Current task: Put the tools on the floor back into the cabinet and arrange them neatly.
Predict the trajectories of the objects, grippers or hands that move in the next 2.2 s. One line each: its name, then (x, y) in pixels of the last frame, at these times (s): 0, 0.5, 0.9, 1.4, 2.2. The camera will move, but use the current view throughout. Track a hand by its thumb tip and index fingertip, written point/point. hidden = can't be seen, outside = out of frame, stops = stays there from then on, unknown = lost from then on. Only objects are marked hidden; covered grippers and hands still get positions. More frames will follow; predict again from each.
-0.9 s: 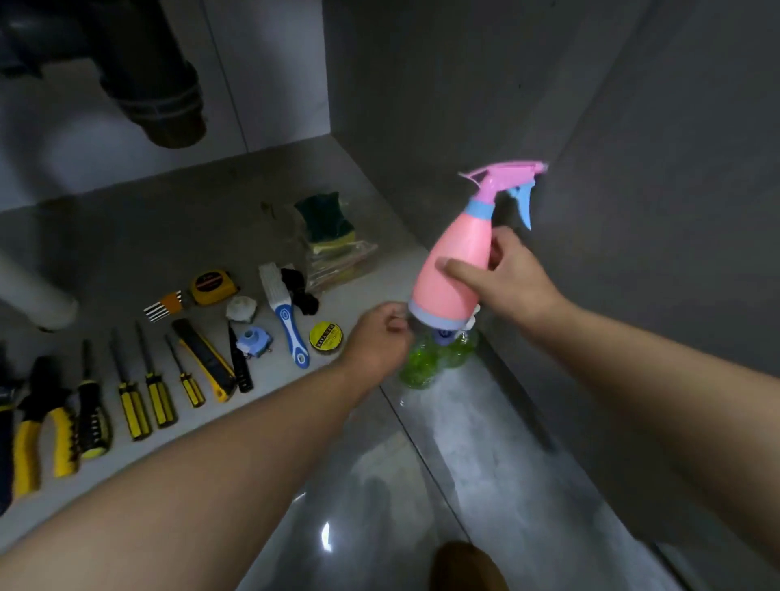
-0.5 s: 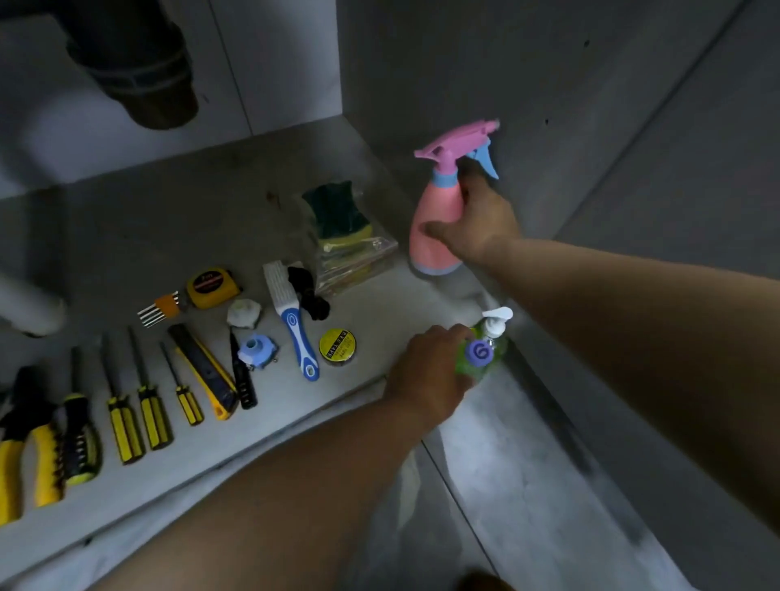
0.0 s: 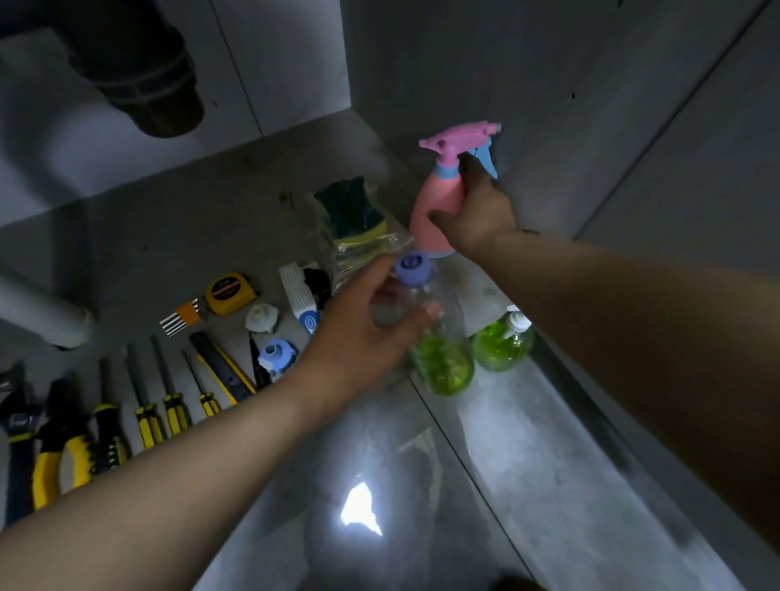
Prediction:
pink spray bottle: (440, 201) (455, 220) (438, 197) stops
clear bottle with purple cap: (433, 329) (410, 268) (396, 259) (407, 265) (403, 264)
green pump soap bottle: (502, 342) (502, 342) (502, 342) (502, 342) (488, 353)
left hand: (439, 304)/(429, 268) (420, 251)/(404, 215) (402, 246)/(388, 205) (421, 254)/(410, 209) (416, 256)/(405, 211)
right hand: (433, 209)/(463, 162) (445, 235)/(475, 190) (427, 216)/(461, 179) (501, 318)/(505, 305) (465, 358)/(504, 338)

